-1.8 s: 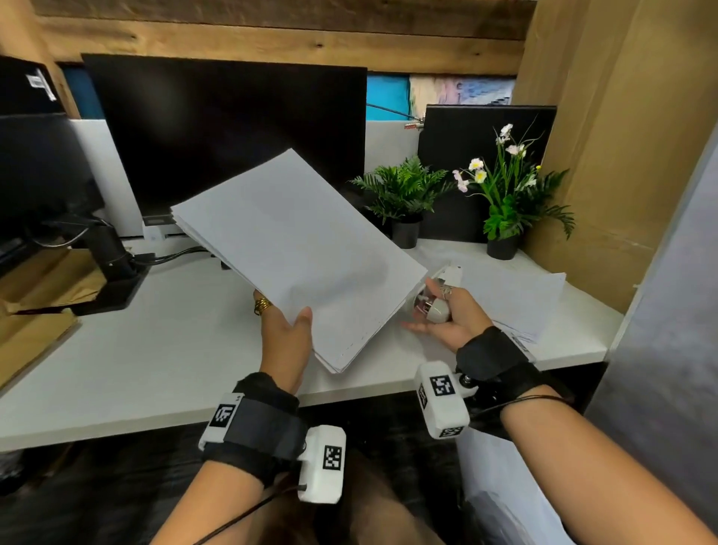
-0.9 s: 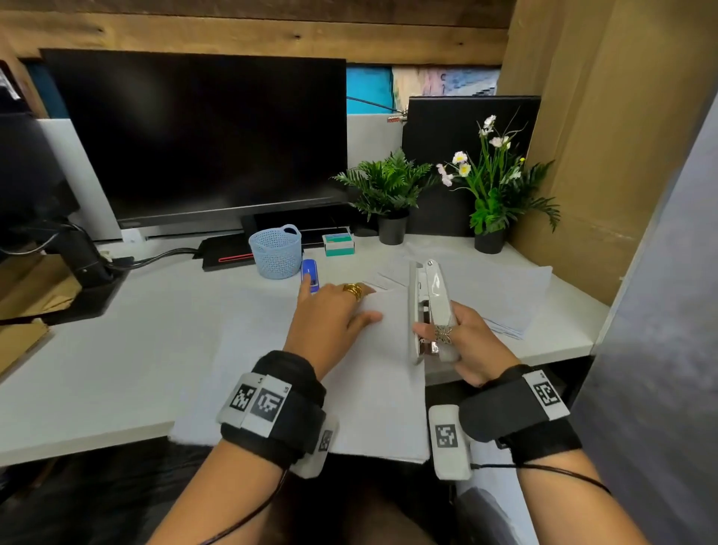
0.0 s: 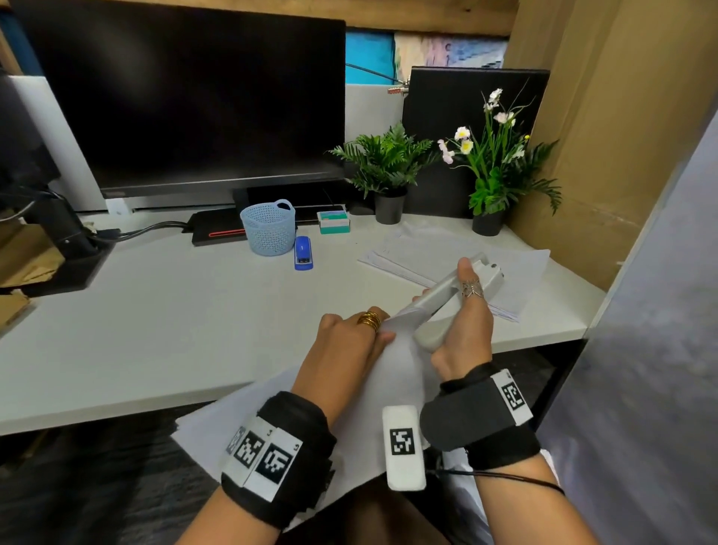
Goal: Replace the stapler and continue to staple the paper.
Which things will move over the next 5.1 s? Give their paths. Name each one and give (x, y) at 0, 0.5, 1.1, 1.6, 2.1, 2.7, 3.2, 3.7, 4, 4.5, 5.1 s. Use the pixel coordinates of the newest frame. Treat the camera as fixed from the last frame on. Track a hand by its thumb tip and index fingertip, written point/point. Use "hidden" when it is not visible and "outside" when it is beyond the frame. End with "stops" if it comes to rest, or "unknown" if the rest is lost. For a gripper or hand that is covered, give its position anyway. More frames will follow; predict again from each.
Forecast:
white stapler: (451, 299) (443, 303) (421, 283) (400, 314) (393, 307) (412, 310) stops
set of white paper sheets: (348, 410) (355, 433) (333, 442) (332, 397) (338, 372) (416, 408) (555, 404) (507, 473) (505, 461) (508, 449) (508, 449)
set of white paper sheets: (449, 258) (449, 258) (449, 258) (449, 258) (449, 258) (449, 258) (449, 258) (449, 258) (449, 258) (449, 258) (481, 261)
left hand: (393, 324)/(385, 322) (396, 338)/(396, 330) (378, 337)/(374, 337) (343, 324)/(346, 307) (346, 316)/(356, 322) (388, 352)/(405, 354) (458, 358)/(460, 316) (453, 370)/(461, 315) stops
right hand: (455, 260)/(445, 275) (463, 261)/(441, 279) (439, 235)/(417, 256) (389, 293)/(414, 300) (390, 295)/(405, 306) (444, 407)/(419, 371) (640, 421)/(622, 422) (535, 470)/(527, 461) (496, 467)/(506, 483) (519, 352)/(516, 374) (506, 294)/(523, 301)

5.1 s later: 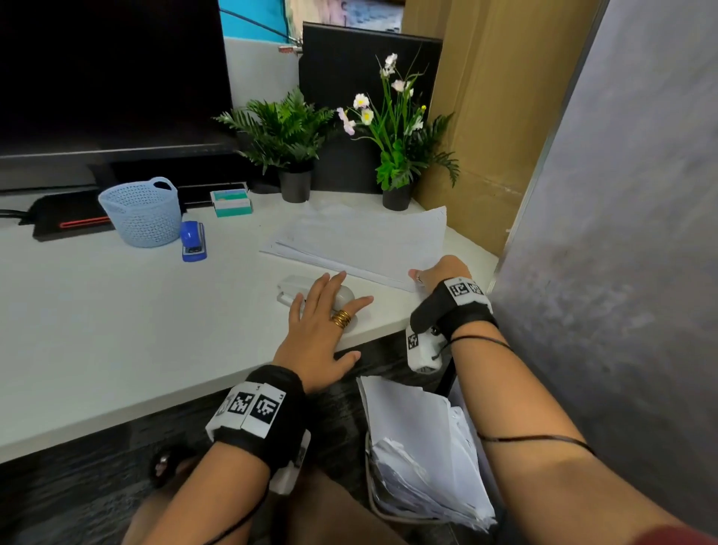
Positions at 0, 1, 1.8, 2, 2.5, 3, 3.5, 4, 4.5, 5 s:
white stapler: (310, 294) hidden (297, 296) (307, 276) (307, 266) (305, 273) (304, 282) (311, 276) (323, 294) (352, 286)
set of white paper sheets: (365, 242) (227, 298) (246, 398) (249, 402) (249, 409) (255, 416) (252, 425) (268, 424) (271, 400) (262, 376)
left hand: (362, 353)/(371, 294) (222, 270)/(159, 200) (229, 304)/(226, 283) (229, 308)/(235, 292) (260, 310)/(266, 303) (273, 315)/(280, 302) (269, 324)/(281, 312) (279, 327)/(290, 317) (268, 324)/(276, 321) (245, 324)/(253, 320)
right hand: (413, 269)/(430, 274) (316, 287)/(303, 263) (291, 304)/(317, 288) (299, 264)/(317, 262) (292, 239)/(296, 239) (305, 239)/(296, 244) (297, 247)/(282, 256) (311, 234)/(299, 251) (312, 274)/(330, 271) (322, 314)/(298, 311)

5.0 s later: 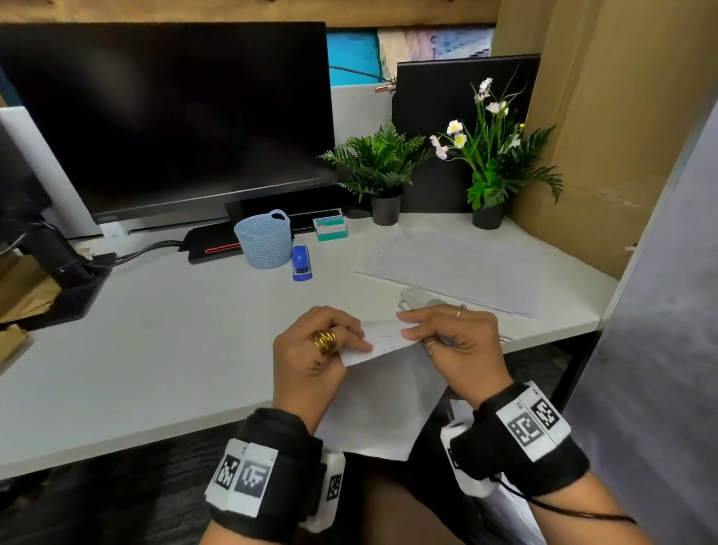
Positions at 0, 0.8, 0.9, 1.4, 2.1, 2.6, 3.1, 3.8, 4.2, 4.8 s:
white stapler: (417, 300) (417, 300) (417, 300) (417, 300) (417, 300) (417, 300) (417, 300) (417, 300) (427, 301) (437, 296)
set of white paper sheets: (381, 388) (525, 395) (532, 406) (506, 459) (505, 450) (526, 464) (526, 464) hidden hidden hidden
set of white paper sheets: (454, 267) (454, 267) (454, 267) (454, 267) (454, 267) (454, 267) (462, 241) (368, 353) (377, 388) (393, 395)
left hand: (357, 339)/(366, 336) (447, 346)/(448, 319) (465, 350)/(461, 316) (462, 364)/(455, 318) (463, 373)/(456, 318) (463, 374)/(454, 318) (459, 370)/(451, 314) (366, 313)/(301, 244) (337, 303)/(318, 288) (367, 331)/(349, 345)
right hand: (424, 333)/(402, 329) (619, 386)/(584, 378) (631, 399)/(593, 389) (553, 463)/(540, 459) (502, 470)/(522, 478) (499, 287)/(533, 297) (528, 256)/(530, 235) (434, 323)/(421, 301) (423, 282)/(426, 281) (429, 298)/(441, 274)

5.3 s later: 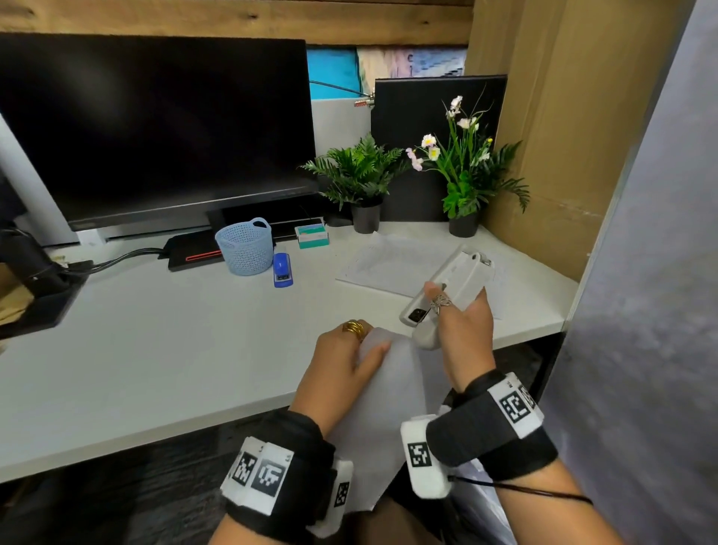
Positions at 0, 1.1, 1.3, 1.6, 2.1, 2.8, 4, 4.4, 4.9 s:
white stapler: (447, 297) (441, 320) (431, 317) (416, 320) (410, 317) stops
set of white paper sheets: (381, 410) (401, 407) (396, 408) (375, 412) (369, 396) (380, 364) (493, 445) (485, 438) (485, 438)
left hand: (387, 337)/(379, 347) (409, 359)/(385, 388) (404, 357)/(384, 384) (372, 353)/(357, 374) (348, 344)/(355, 344) (368, 369)/(378, 366) (447, 353)/(446, 309) stops
right hand: (427, 280)/(445, 271) (436, 284)/(425, 290) (429, 280)/(417, 286) (406, 305)/(416, 305) (370, 345)/(372, 302) (422, 347)/(406, 357) (556, 441)/(542, 437) (484, 433)/(497, 443) (466, 299)/(496, 297)

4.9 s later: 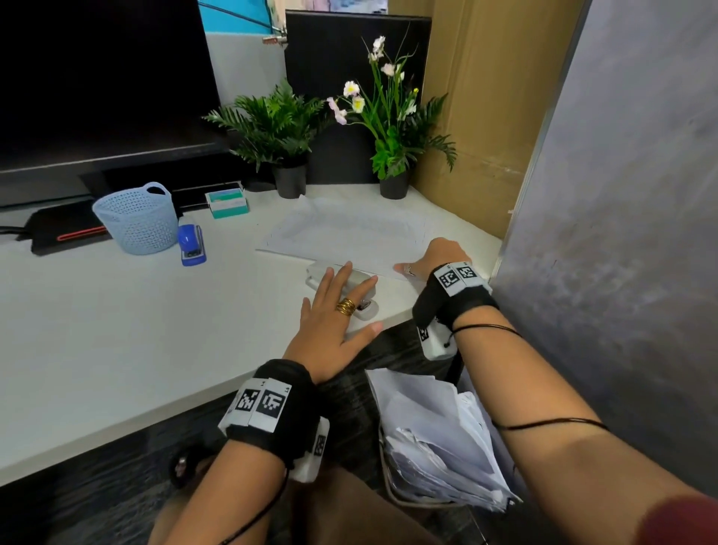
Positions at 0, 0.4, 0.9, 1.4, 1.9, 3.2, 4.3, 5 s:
white stapler: (341, 288) (341, 288) (341, 288) (336, 281) (332, 276) (386, 260) (322, 292) (314, 287)
set of white paper sheets: (348, 236) (355, 226) (296, 125) (253, 367) (253, 390) (288, 377) (272, 414) (266, 376)
left hand: (379, 323)/(377, 277) (379, 324)/(377, 278) (336, 288)/(315, 234) (240, 268)/(159, 200) (219, 279)/(209, 267) (268, 318)/(260, 288) (257, 320)/(251, 318) (233, 332)/(244, 334)
right hand: (398, 263)/(427, 259) (420, 234)/(422, 232) (407, 189)/(400, 167) (339, 283)/(318, 277) (322, 284)/(348, 280) (369, 231)/(367, 236) (302, 272)/(317, 275) (307, 312)/(297, 310)

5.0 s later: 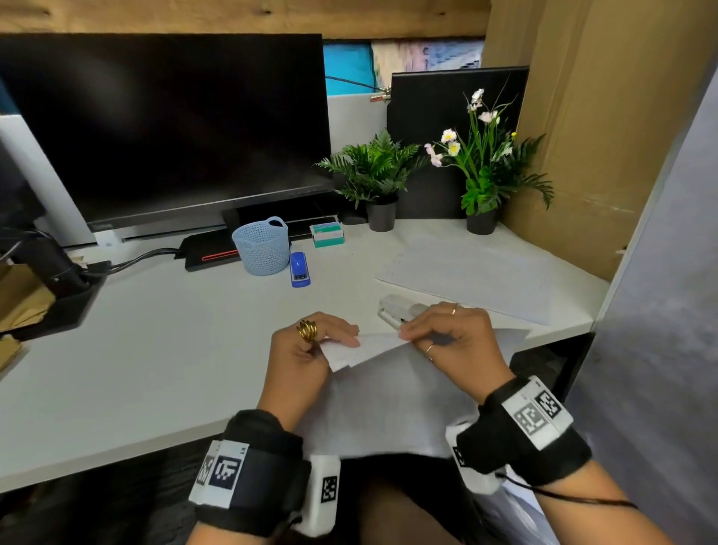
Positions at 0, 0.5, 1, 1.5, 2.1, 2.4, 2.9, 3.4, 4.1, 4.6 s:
set of white paper sheets: (387, 388) (402, 370) (509, 404) (547, 394) (533, 406) (541, 405) (513, 456) (526, 471) stops
set of white paper sheets: (471, 279) (471, 279) (471, 279) (471, 279) (471, 279) (471, 279) (471, 279) (471, 279) (482, 299) (434, 287)
left hand: (343, 348)/(358, 350) (369, 346)/(377, 348) (457, 388)/(462, 382) (493, 364)/(481, 356) (479, 362)/(469, 322) (483, 364)/(471, 328) (485, 366)/(471, 334) (485, 369)/(467, 320) (449, 340)/(443, 301) (430, 333)/(443, 300)
right hand: (408, 336)/(400, 334) (441, 330)/(429, 337) (530, 378)/(508, 359) (617, 398)/(584, 385) (629, 405)/(597, 393) (630, 403)/(605, 391) (544, 502)/(539, 506) (515, 291)/(543, 296) (522, 326)/(548, 339) (494, 294)/(520, 306)

